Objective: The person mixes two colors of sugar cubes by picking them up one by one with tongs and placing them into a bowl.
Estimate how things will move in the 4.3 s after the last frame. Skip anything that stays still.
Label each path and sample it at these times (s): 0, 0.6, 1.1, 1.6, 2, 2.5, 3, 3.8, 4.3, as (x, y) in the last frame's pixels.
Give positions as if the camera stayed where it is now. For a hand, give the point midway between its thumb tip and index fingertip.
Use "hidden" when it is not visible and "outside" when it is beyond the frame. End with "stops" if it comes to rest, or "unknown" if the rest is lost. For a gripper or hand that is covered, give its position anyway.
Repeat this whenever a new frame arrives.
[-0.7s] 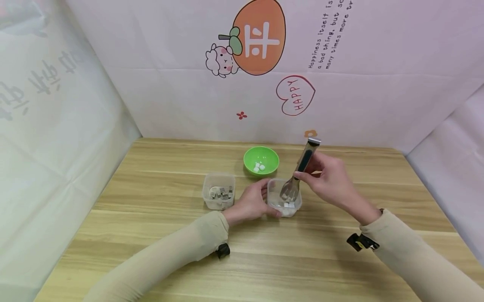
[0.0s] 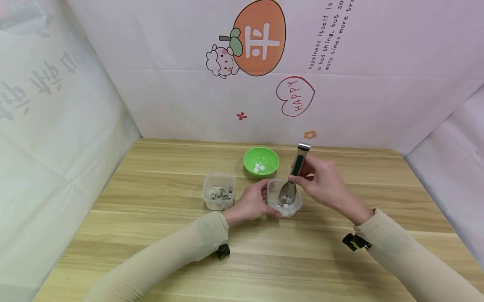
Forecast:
metal tongs with dark teal grip: (295, 174) (293, 173) (299, 168) (302, 172) (307, 167) (318, 148) (300, 133) (292, 132) (306, 138)
white sugar cube: hidden (288, 196) (284, 197) (287, 198) (287, 197) hidden hidden (256, 165) (256, 165)
right hand: (297, 176) (295, 174) (300, 170) (304, 173) (308, 168) (318, 147) (300, 129) (293, 129) (307, 134)

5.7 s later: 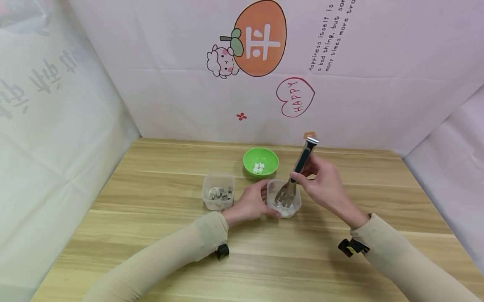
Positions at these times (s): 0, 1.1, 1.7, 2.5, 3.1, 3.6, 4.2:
metal tongs with dark teal grip: (297, 172) (296, 168) (291, 171) (292, 171) (297, 171) (299, 169) (313, 153)
white sugar cube: hidden (277, 205) hidden hidden hidden (280, 199) (285, 183)
right hand: (299, 172) (297, 169) (293, 172) (293, 171) (299, 169) (301, 168) (313, 152)

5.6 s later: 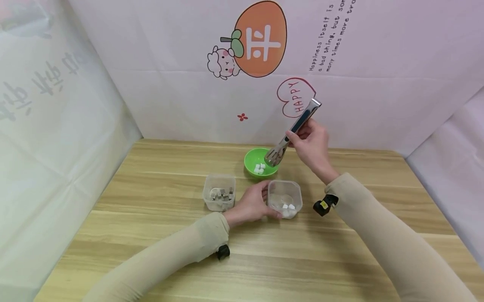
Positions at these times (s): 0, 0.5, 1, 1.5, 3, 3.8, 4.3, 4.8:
metal tongs with dark teal grip: (293, 133) (298, 134) (312, 143) (317, 157) (301, 171) (303, 172) (316, 159) (313, 141)
white sugar cube: (285, 206) (285, 206) (285, 206) (285, 206) hidden (285, 199) (288, 189) (279, 179)
right hand: (294, 129) (298, 129) (311, 142) (318, 156) (302, 171) (305, 171) (317, 159) (314, 140)

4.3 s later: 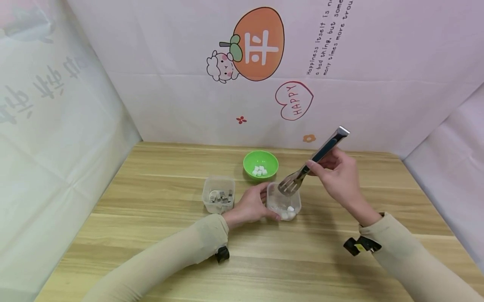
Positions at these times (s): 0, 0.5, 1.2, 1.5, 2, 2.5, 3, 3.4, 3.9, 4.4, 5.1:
metal tongs with dark teal grip: (314, 160) (311, 143) (289, 139) (289, 141) (302, 146) (310, 164) (300, 173) (297, 177) (297, 174) (299, 174) (309, 160)
white sugar cube: (287, 190) (278, 181) (266, 168) (265, 169) (264, 171) (264, 171) hidden hidden hidden hidden hidden
white sugar cube: (290, 209) (290, 209) (290, 209) (290, 209) (290, 209) (290, 209) (289, 206) (288, 203) (286, 200) (286, 200) (287, 191)
right hand: (315, 160) (312, 142) (291, 137) (291, 138) (302, 143) (311, 164) (302, 174) (299, 178) (299, 174) (301, 174) (310, 160)

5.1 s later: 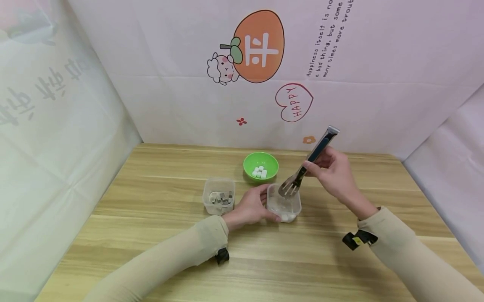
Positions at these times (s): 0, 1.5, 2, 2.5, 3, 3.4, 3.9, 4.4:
metal tongs with dark teal grip: (309, 161) (293, 133) (300, 138) (305, 145) (306, 158) (299, 169) (292, 172) (290, 176)
white sugar cube: (287, 192) (267, 174) (267, 174) hidden hidden hidden hidden hidden
right hand: (310, 161) (295, 131) (300, 134) (305, 143) (306, 156) (300, 169) (294, 173) (291, 178)

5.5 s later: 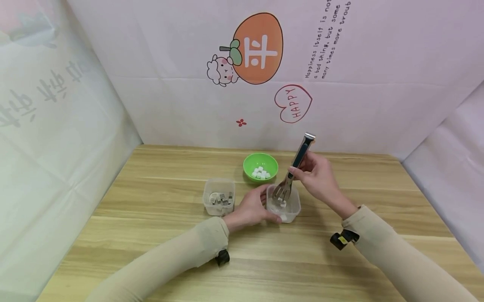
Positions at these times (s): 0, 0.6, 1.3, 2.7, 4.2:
metal tongs with dark teal grip: (295, 168) (292, 171) (295, 170) (286, 135) (310, 159)
right hand: (296, 168) (293, 172) (297, 169) (287, 132) (310, 159)

